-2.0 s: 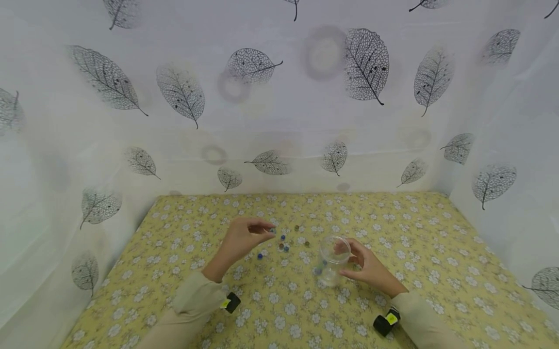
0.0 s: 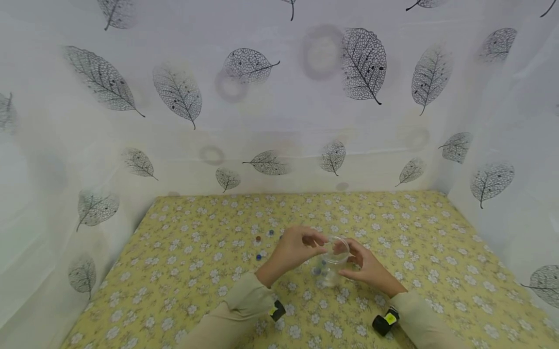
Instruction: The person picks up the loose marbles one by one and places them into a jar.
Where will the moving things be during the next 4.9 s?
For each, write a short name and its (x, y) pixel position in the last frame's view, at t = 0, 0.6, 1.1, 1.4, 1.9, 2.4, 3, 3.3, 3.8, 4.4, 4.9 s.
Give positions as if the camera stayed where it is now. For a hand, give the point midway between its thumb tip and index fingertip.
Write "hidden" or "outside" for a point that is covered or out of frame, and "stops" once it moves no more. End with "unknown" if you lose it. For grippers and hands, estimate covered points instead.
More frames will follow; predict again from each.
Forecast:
dark blue marble: (259, 257) (259, 257) (259, 257) (259, 257) (259, 256) (259, 257) (259, 258) (258, 258) (258, 253) (263, 242) (279, 240)
left hand: (327, 247) (295, 234) (265, 240) (260, 252) (260, 261) (261, 261) (260, 261) (260, 262) (259, 253) (265, 245) (281, 244)

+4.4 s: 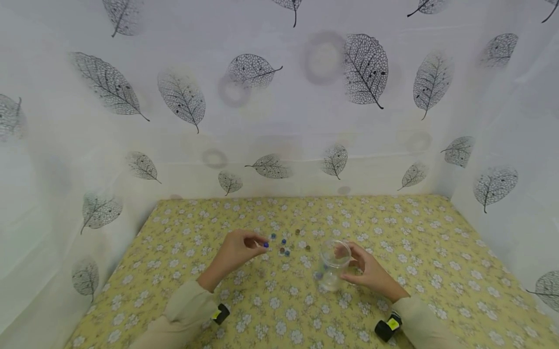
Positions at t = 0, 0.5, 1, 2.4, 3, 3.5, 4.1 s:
dark blue marble: (266, 245) (282, 243) (308, 245) (325, 250) (325, 250) hidden hidden
left hand: (267, 249) (283, 247) (311, 249) (327, 253) (327, 254) unknown

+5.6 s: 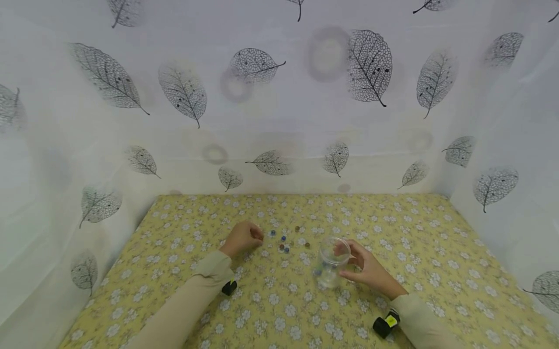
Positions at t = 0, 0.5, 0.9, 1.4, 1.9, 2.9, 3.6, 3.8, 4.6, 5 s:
amber brown marble: (260, 238) (261, 239) (261, 240) (260, 237) (263, 234) (303, 237) (323, 245) (324, 246) (326, 247) hidden
left hand: (263, 241) (262, 241) (262, 241) (261, 239) (264, 235) (304, 240) (325, 248) (326, 249) stops

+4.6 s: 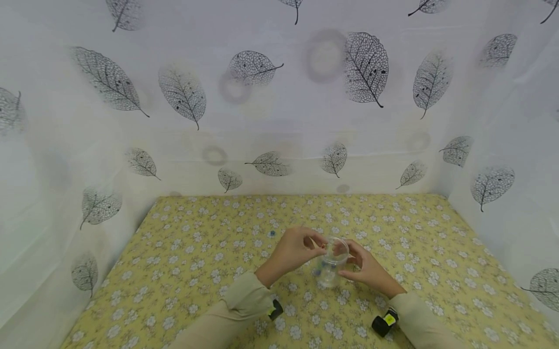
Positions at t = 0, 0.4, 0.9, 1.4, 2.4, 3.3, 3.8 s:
left hand: (327, 250) (328, 250) (325, 248) (298, 235) (276, 232) stops

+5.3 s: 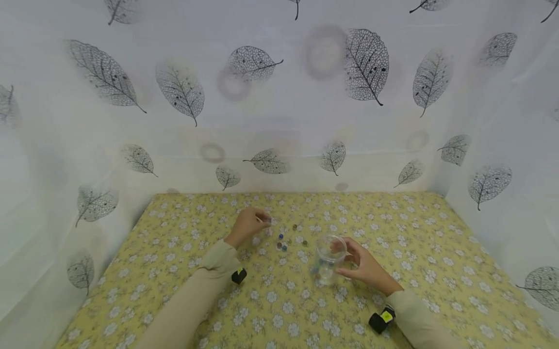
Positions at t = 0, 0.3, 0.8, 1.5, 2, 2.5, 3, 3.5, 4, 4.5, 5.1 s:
light blue glass marble: (269, 223) (272, 222) (285, 227) (313, 237) (323, 241) hidden hidden hidden hidden hidden hidden
left hand: (270, 224) (273, 224) (287, 230) (316, 242) (324, 244) (328, 248) (328, 249) (318, 242) (287, 227) (279, 236) (283, 243)

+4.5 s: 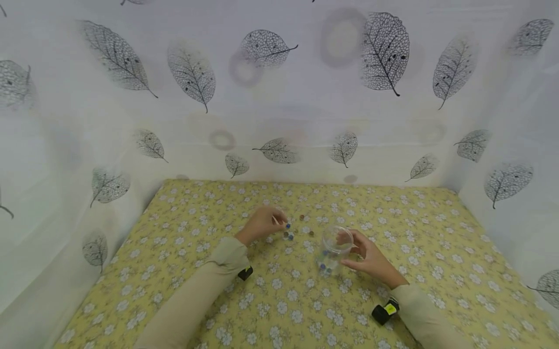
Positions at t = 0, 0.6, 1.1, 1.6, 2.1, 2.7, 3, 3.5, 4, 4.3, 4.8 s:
reddish brown marble: (286, 235) (286, 234) (287, 235) (286, 235) (286, 227) (312, 230) (323, 233) hidden hidden hidden hidden
left hand: (286, 226) (290, 234) (288, 237) (285, 238) (286, 229) (313, 234) (325, 238) (329, 237) (327, 234) (314, 228) (290, 220)

